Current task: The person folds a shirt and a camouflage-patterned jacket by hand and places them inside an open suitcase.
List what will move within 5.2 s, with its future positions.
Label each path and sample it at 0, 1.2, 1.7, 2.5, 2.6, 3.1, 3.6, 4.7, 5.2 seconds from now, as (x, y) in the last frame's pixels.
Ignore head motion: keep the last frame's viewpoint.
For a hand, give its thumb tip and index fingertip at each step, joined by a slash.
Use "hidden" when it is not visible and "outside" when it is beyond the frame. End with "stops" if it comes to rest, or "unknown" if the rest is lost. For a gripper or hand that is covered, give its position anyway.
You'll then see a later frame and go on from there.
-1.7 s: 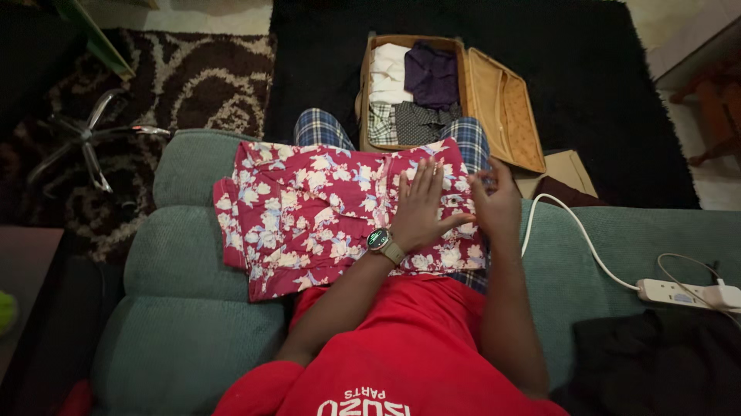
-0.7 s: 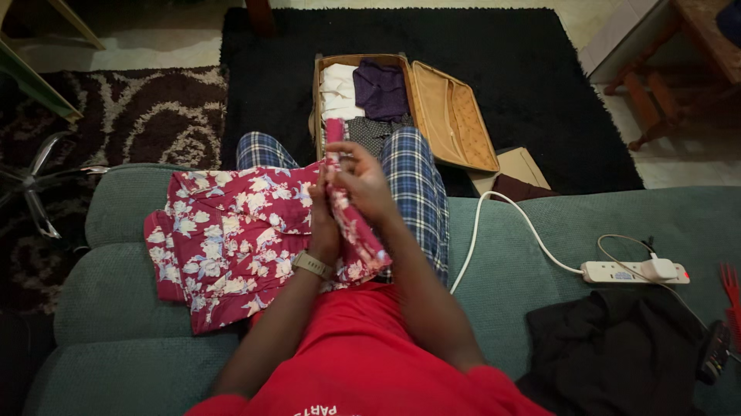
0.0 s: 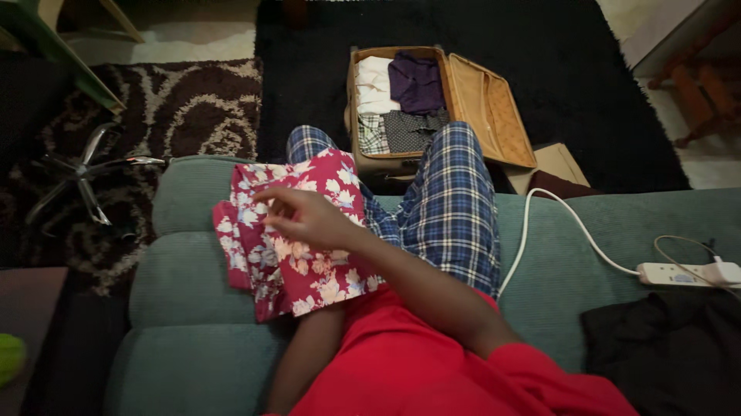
red floral shirt: (299, 237) (279, 234) (274, 227) (281, 223) (285, 221) (294, 223) (291, 228) (287, 220) (293, 224)
left hand: (291, 236)/(326, 215) (221, 236)/(264, 205) (195, 226)/(237, 184) (191, 231)/(233, 190) (193, 233)/(234, 192) (207, 228)/(217, 200) (248, 222)/(205, 204) (258, 226)/(219, 205) (209, 217)/(243, 197)
right hand: (264, 222)/(254, 200) (281, 211)/(292, 176) (286, 209)/(296, 176) (279, 211)/(291, 176) (282, 209)/(295, 175) (290, 208)/(297, 173) (296, 243)/(295, 206) (291, 243)/(289, 204) (285, 236)/(280, 193)

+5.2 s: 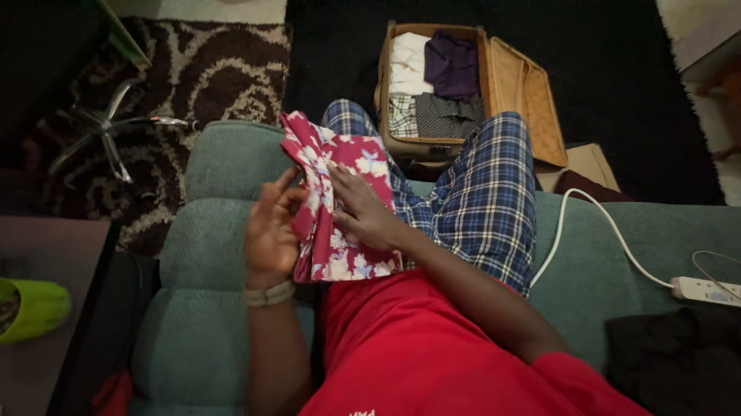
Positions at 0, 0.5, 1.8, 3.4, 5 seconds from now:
red floral shirt: (342, 202) (387, 187) (388, 224) (450, 151) (444, 120)
left hand: (265, 189)/(294, 171) (366, 165)/(385, 132) (355, 212)/(335, 206) (416, 115)/(414, 101) (439, 101)/(435, 81)
right hand: (331, 214)/(328, 169) (424, 183)/(390, 183) (449, 196)/(447, 178) (467, 102)/(476, 94) (450, 87)/(455, 88)

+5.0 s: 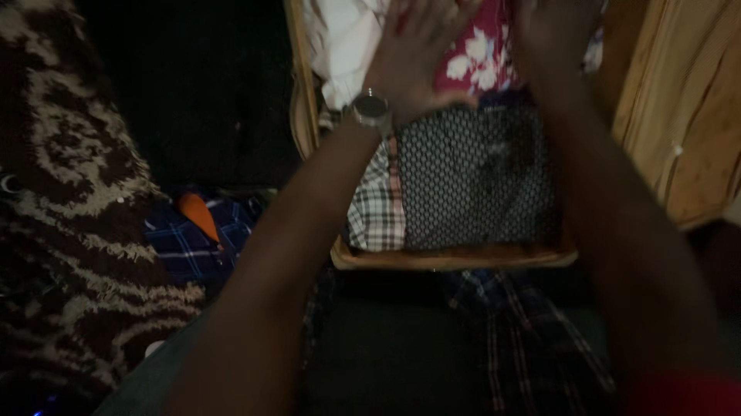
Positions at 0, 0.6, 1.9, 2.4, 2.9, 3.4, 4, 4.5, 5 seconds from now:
red floral shirt: (492, 46) (618, 80) stops
blue plaid jacket with orange lining: (203, 237) (203, 237) (235, 229) (230, 264) outside outside outside outside outside
left hand: (476, 108)/(467, 7) (417, 179)/(438, 90) (269, 249)/(278, 243) (214, 292)/(239, 266) outside outside outside outside outside
right hand: outside (479, 58)/(515, 1) (279, 235)/(300, 220) (261, 267)/(258, 263) outside outside outside unknown

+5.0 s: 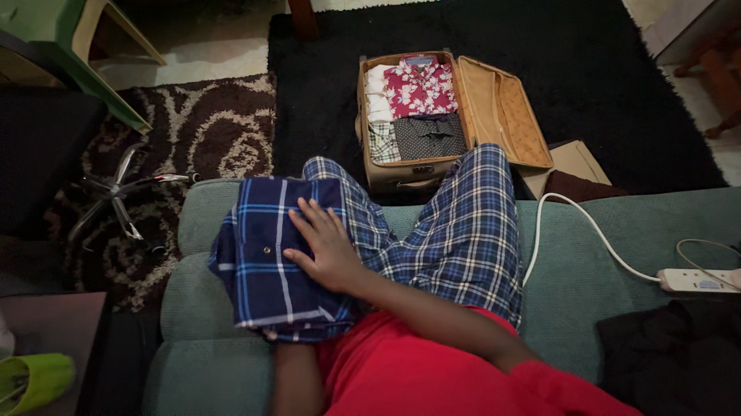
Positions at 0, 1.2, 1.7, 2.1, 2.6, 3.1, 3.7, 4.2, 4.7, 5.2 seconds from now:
blue plaid jacket with orange lining: (287, 257) (288, 262) (288, 266) (285, 265) (299, 261) (288, 263) (336, 239) (371, 251) (357, 262) (347, 256)
left hand: (300, 280)/(326, 274) (220, 270)/(224, 237) (229, 277)/(228, 238) (235, 294)/(230, 252) (247, 299)/(241, 243) (242, 285)/(247, 247) (348, 272)/(347, 217) (446, 279)/(456, 236) (445, 292)/(452, 248) (405, 288)/(400, 248)
right hand: (287, 254)/(292, 211) (280, 266)/(282, 228) (279, 270)/(283, 232) (279, 268)/(280, 230) (287, 264)/(289, 227) (279, 265)/(281, 229) (372, 229)/(355, 232) (483, 244)/(457, 238) (452, 230)/(456, 205) (413, 237)/(413, 218)

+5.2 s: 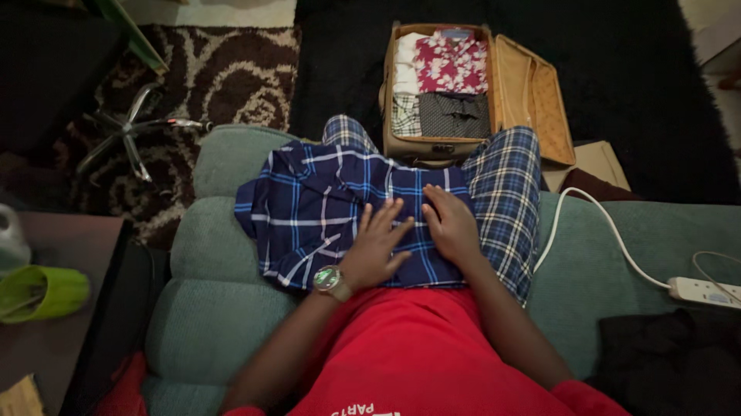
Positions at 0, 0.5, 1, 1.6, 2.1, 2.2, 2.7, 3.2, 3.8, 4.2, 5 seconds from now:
blue plaid jacket with orange lining: (357, 217) (359, 218) (360, 221) (358, 219) (361, 217) (360, 217) (364, 218) (395, 219) (421, 215) (409, 220) (350, 219)
left hand: (409, 255)/(410, 216) (397, 265)/(388, 217) (407, 262)/(402, 222) (401, 251)/(413, 213) (405, 239)/(414, 208) (404, 240)/(415, 208) (408, 246)/(421, 220) (487, 259)/(480, 186) (583, 275)/(583, 194) (526, 259)/(514, 187) (408, 237)/(410, 205)
right hand: (425, 207)/(427, 190) (425, 208)/(425, 193) (423, 210)/(429, 193) (423, 207)/(430, 189) (436, 199)/(436, 185) (441, 203)/(436, 183) (460, 213)/(452, 180) (491, 211)/(488, 187) (551, 223)/(523, 193) (545, 210)/(515, 186) (400, 213)/(402, 193)

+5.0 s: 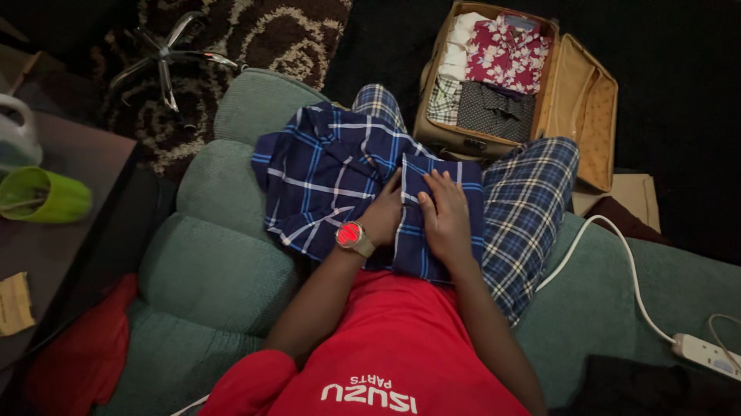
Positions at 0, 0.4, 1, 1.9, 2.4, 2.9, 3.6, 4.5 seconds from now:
blue plaid jacket with orange lining: (368, 191) (361, 192) (365, 193) (371, 200) (420, 212) (369, 187) (349, 190) (344, 201)
left hand: (423, 222)/(433, 190) (418, 212)/(423, 173) (462, 239)/(438, 188) (464, 238)/(441, 183) (509, 250)/(498, 183) (356, 187)/(395, 173) (303, 177)/(349, 162) (312, 191)/(289, 186)
right hand: (422, 195)/(427, 176) (412, 206)/(422, 181) (506, 202)/(518, 181) (473, 194)/(468, 181) (533, 205)/(527, 187) (386, 162)/(417, 123) (349, 198)/(367, 156) (341, 188)/(364, 147)

